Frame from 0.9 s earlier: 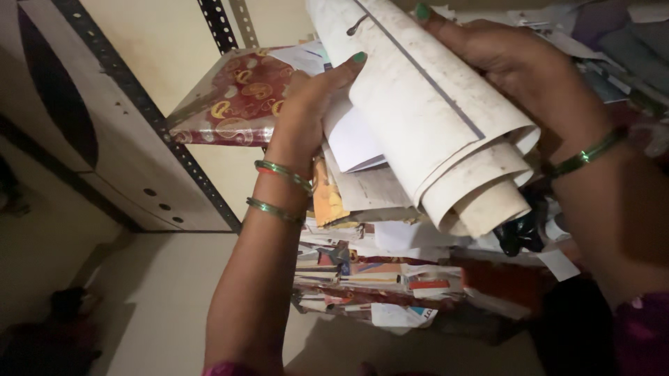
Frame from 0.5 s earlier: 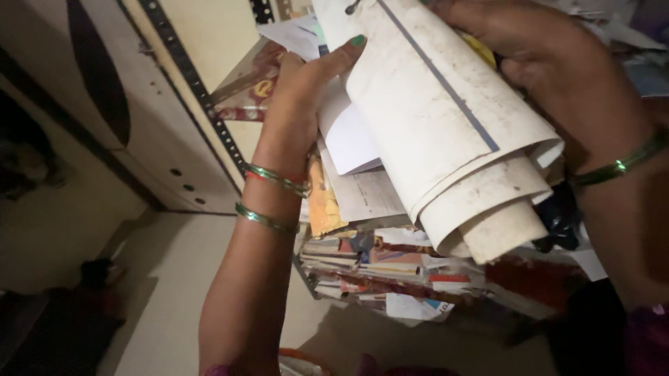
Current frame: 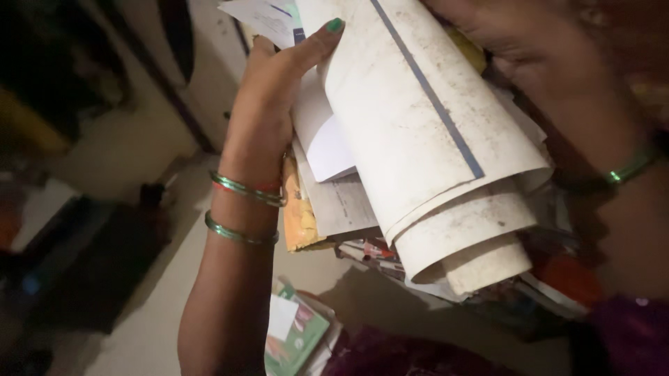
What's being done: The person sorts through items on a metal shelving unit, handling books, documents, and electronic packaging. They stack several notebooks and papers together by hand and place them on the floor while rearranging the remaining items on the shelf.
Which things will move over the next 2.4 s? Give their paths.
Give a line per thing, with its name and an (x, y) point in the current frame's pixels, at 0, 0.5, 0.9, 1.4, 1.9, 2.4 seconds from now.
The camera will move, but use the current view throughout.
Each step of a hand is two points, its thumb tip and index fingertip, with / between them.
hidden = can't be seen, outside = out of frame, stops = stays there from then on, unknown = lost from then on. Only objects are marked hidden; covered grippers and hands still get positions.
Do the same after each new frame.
stack of papers with a rolled white calendar: (402, 115) (287, 198) (213, 276) (219, 315) (230, 326) (228, 326)
left hand: (332, 37)/(333, 15) (228, 159)/(209, 144) (182, 272)/(149, 255) (206, 322)/(175, 315) (212, 334)/(189, 328) (222, 326)/(195, 326)
right hand: (411, 7)/(397, 18) (281, 129)/(281, 130) (217, 244)/(229, 221) (233, 301)/(242, 276) (247, 308)/(257, 282) (243, 306)/(250, 278)

